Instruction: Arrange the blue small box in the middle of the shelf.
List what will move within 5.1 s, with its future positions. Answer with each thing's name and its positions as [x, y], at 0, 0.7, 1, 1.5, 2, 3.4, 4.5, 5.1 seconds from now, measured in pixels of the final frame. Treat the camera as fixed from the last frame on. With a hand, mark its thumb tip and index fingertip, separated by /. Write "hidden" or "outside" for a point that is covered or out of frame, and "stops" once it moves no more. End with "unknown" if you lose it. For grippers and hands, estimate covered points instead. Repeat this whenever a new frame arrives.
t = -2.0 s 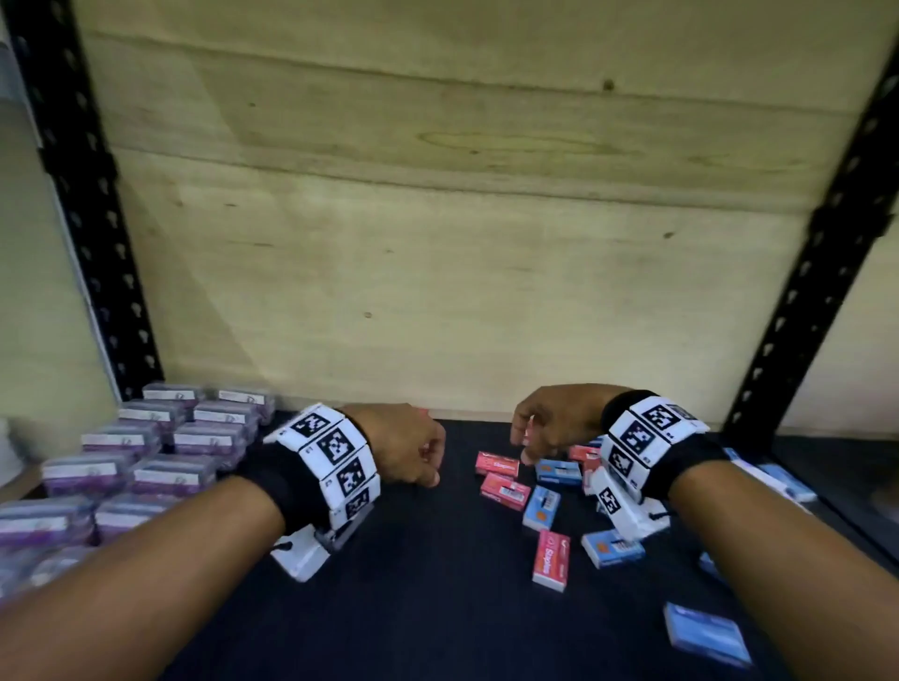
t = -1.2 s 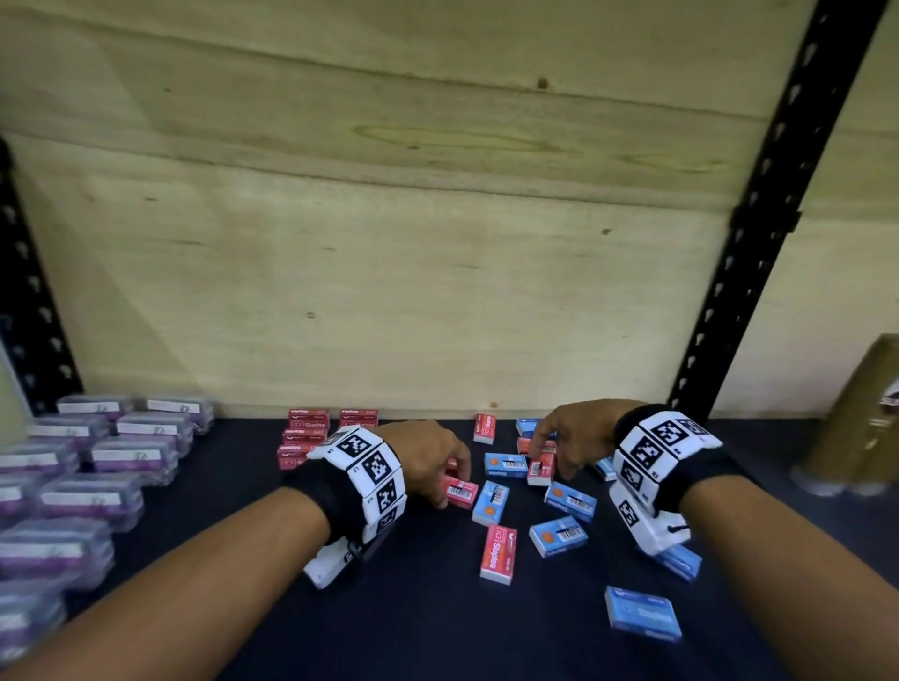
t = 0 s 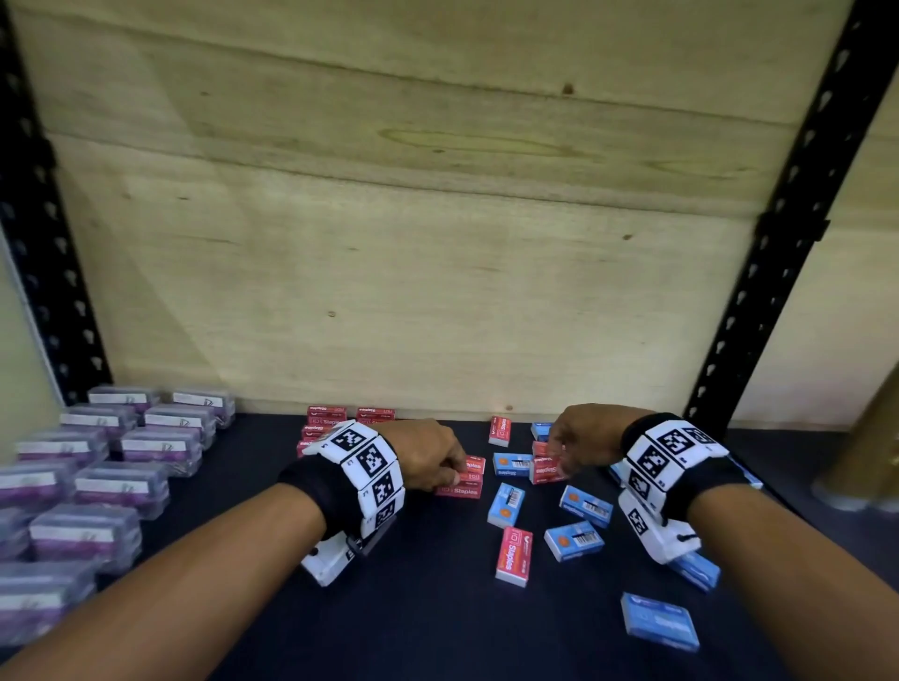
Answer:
red staples box: [462, 486] [310, 494] [305, 493] [307, 486] [309, 481] hidden [313, 477] [313, 477]
red staples box: [548, 470] [396, 474] [384, 483] [386, 485] [372, 480] hidden [371, 478] [371, 478]
red staples box: [541, 449] [541, 449] [541, 449] [541, 449] [541, 449] [541, 449] [551, 456] [558, 459]
left hand: [462, 476]/[463, 472] [309, 486]/[312, 484] [295, 502]/[292, 487] [295, 488]/[295, 477] [302, 482]/[298, 471] [408, 511]/[385, 500] [526, 576]/[484, 541] [525, 584]/[534, 544]
right hand: [558, 469]/[555, 462] [397, 481]/[401, 462] [380, 485]/[381, 473] [405, 486]/[405, 481] [399, 477]/[396, 477] [498, 466]/[492, 457] [570, 463]/[559, 452] [571, 449]/[571, 454]

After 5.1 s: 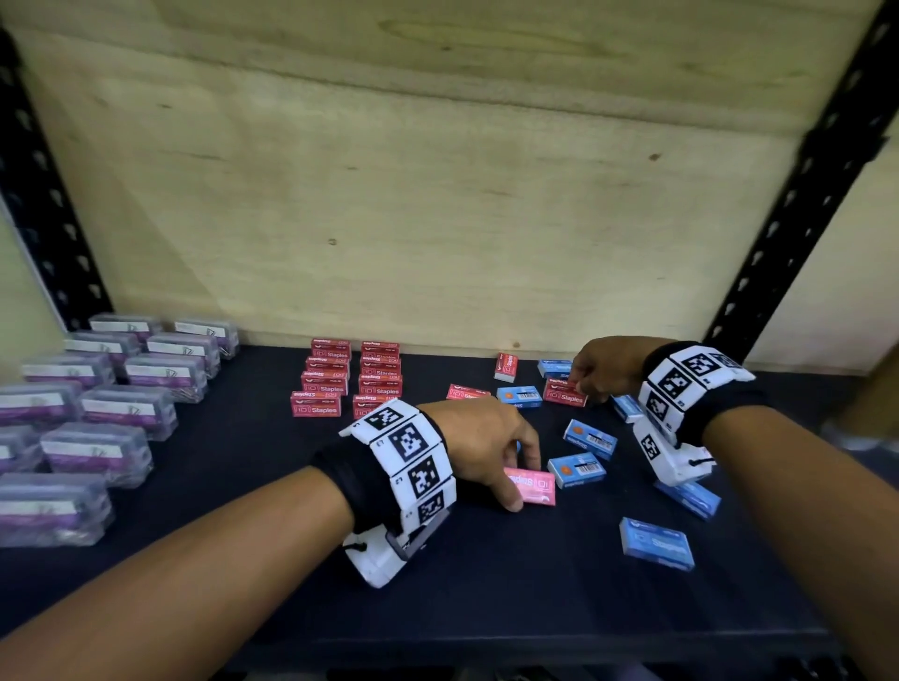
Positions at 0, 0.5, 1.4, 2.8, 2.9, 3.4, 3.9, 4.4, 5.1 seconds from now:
red staples box: [530, 486] [436, 439] [312, 445] [312, 434] [310, 434] [308, 433] [312, 434] stops
red staples box: [565, 393] [526, 383] [386, 439] [374, 435] stops
red staples box: [506, 366] [506, 366] [506, 366] [506, 366] [506, 366] [506, 366] [506, 366] [506, 367] [523, 372]
left hand: [526, 507]/[537, 472] [432, 445]/[453, 418] [291, 459]/[303, 429] [297, 440]/[300, 425] [296, 442]/[299, 425] [283, 444]/[290, 414] [451, 396]/[444, 384] [458, 406]/[466, 385] [459, 384]/[471, 376]
right hand: [578, 385]/[578, 391] [529, 368]/[544, 386] [393, 438]/[394, 429] [392, 433]/[390, 431] [393, 433]/[391, 431] [421, 431]/[408, 419] [537, 362]/[519, 361] [529, 357]/[489, 354] [533, 375]/[526, 362]

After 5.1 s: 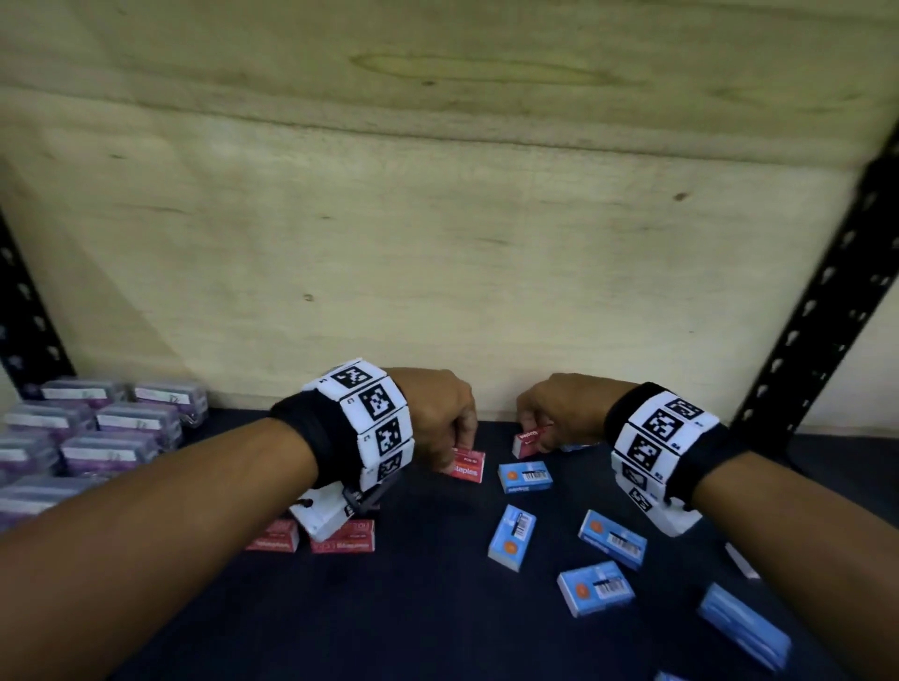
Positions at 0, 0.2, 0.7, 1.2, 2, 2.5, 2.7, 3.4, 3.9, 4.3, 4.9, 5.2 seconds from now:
red staples box: [464, 465] [429, 455] [251, 598] [225, 609] [234, 592] [239, 589] [237, 590] [257, 591] stops
red staples box: [530, 444] [510, 436] [370, 611] [332, 594] stops
small blue staples box: [524, 476] [524, 476] [524, 476] [524, 476] [524, 476] [524, 476] [524, 476] [524, 476] [528, 477] [530, 475] [520, 455] [517, 451]
left hand: [450, 466]/[466, 454] [418, 455]/[433, 441] [237, 606]/[265, 568] [220, 630]/[240, 577] [229, 600]/[226, 571] [236, 597]/[229, 568] [234, 615]/[225, 560] [409, 487]/[393, 450] [531, 478]/[507, 459] [524, 496]/[515, 462] [506, 457]/[496, 445] [503, 447]/[495, 432]
right hand: [542, 447]/[533, 432] [520, 446]/[517, 425] [381, 626]/[399, 590] [333, 620]/[354, 560] [346, 615]/[357, 582] [347, 607]/[352, 579] [346, 625]/[353, 566] [578, 447]/[576, 433] [589, 442]/[574, 426] [582, 446]/[571, 423] [576, 454]/[577, 429] [579, 443]/[584, 432]

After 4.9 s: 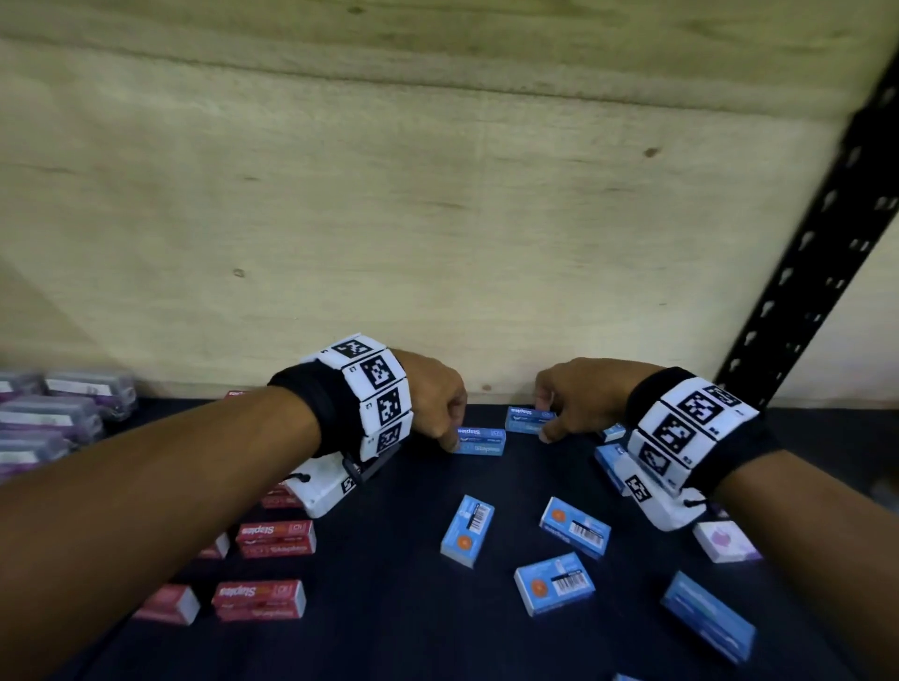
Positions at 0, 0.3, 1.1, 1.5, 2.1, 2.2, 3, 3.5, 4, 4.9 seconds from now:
small blue staples box: [479, 441] [476, 436] [459, 411] [459, 411] [460, 413] [465, 419] stops
small blue staples box: [468, 529] [468, 529] [468, 529] [468, 529] [468, 529] [468, 529] [474, 527] [455, 496] [457, 450] [474, 445]
small blue staples box: [576, 527] [576, 527] [576, 527] [576, 527] [576, 527] [576, 527] [566, 525] [572, 499] [547, 459] [523, 444]
left hand: [465, 443]/[456, 430] [462, 432]/[455, 416] [438, 399]/[443, 396] [436, 400]/[442, 395] [444, 436]/[433, 404] [451, 445]/[427, 427] [460, 553]/[459, 501] [451, 491]/[455, 477] [443, 439]/[439, 429] [464, 440]/[456, 425]
right hand: [540, 437]/[544, 410] [544, 426]/[550, 413] [535, 413]/[537, 401] [534, 413]/[538, 401] [538, 428]/[553, 398] [543, 435]/[557, 417] [586, 567]/[572, 510] [596, 496]/[572, 491] [559, 460]/[556, 446] [534, 440]/[535, 426]

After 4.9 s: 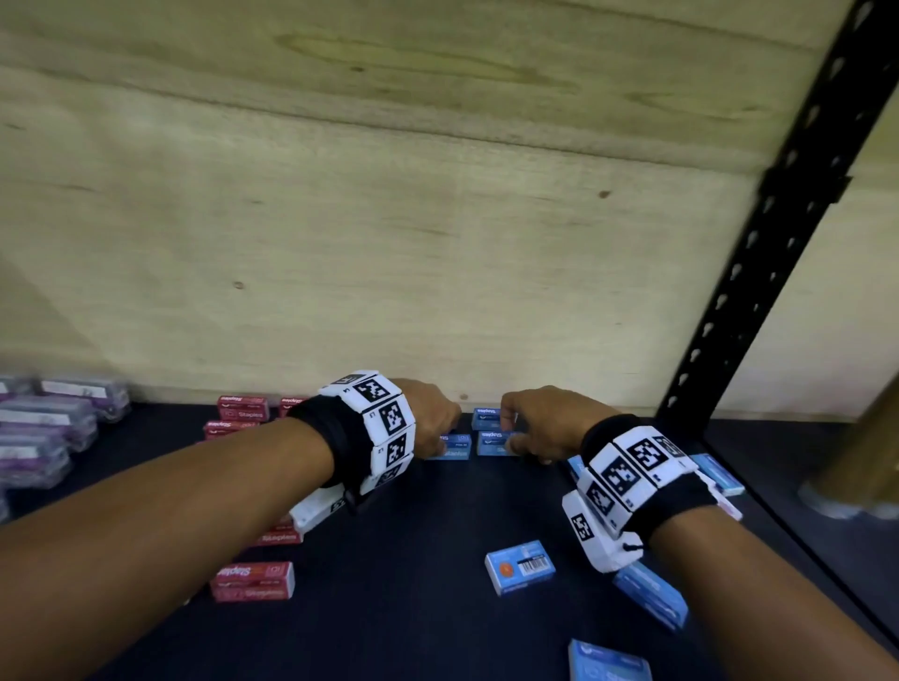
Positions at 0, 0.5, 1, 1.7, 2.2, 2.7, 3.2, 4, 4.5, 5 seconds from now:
small blue staples box: [520, 566] [520, 566] [520, 566] [520, 566] [520, 551] [448, 492] [442, 483] [443, 481] [445, 488] [447, 496]
small blue staples box: [579, 467] [579, 467] [579, 467] [585, 473] [572, 485] [528, 484] [513, 481] [507, 476] stops
left hand: [442, 442]/[435, 429] [430, 439]/[429, 422] [439, 456]/[424, 426] [487, 506]/[465, 492] [508, 561]/[492, 532] [441, 480]/[427, 482] [436, 469]/[422, 470] [431, 470]/[411, 464] [572, 578]/[547, 554] outside/[604, 645]
right hand: [506, 442]/[506, 430] [505, 445]/[506, 431] [508, 456]/[509, 427] [570, 468]/[590, 462] [572, 499]/[584, 481] [527, 493]/[529, 472] [515, 481]/[515, 461] [510, 481]/[513, 456] [602, 543]/[610, 504] [649, 622]/[670, 588]

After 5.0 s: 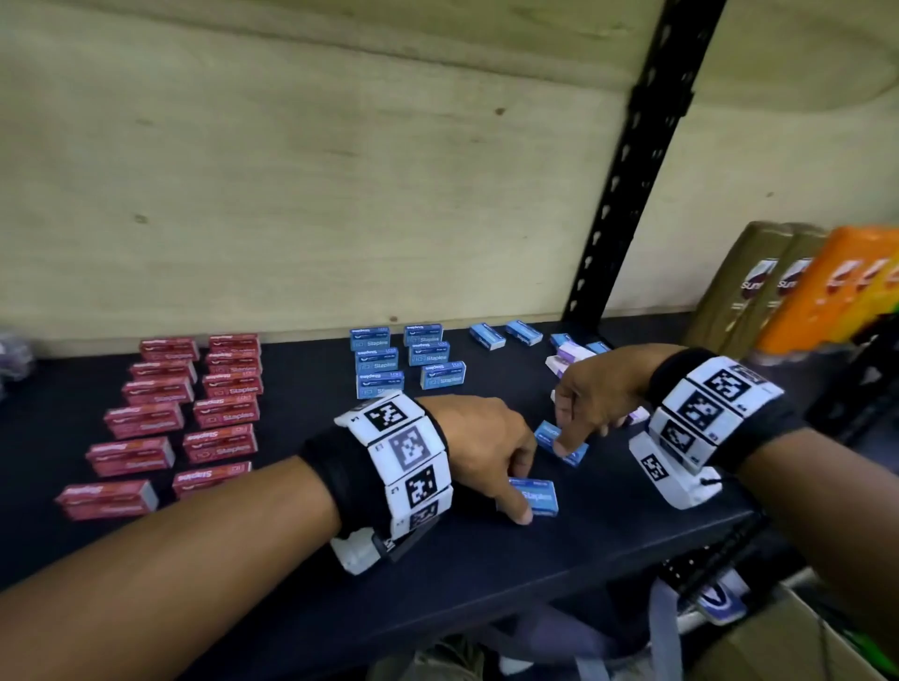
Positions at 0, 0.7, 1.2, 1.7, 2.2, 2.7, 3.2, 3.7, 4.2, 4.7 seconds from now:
small blue staples box: [532, 496] [399, 430] [383, 424] [395, 418] [392, 417] [403, 413] [392, 412] [388, 412] stops
small blue staples box: [560, 442] [451, 427] [462, 399] [451, 410] [448, 407] [439, 408] [441, 400] [448, 404] stops
left hand: [540, 517]/[521, 477] [391, 446]/[389, 422] [375, 429]/[370, 409] [386, 422]/[382, 402] [383, 422]/[376, 403] [397, 416]/[389, 399] [389, 417]/[377, 401] [388, 418]/[372, 400] [379, 409]/[364, 378] [479, 323]/[478, 312]
right hand: [553, 458]/[569, 435] [461, 426]/[455, 418] [466, 396]/[470, 384] [443, 423]/[443, 408] [448, 414]/[445, 400] [448, 409]/[449, 395] [450, 401]/[452, 391] [456, 406]/[458, 393] [489, 397]/[476, 375] [540, 327]/[544, 320]

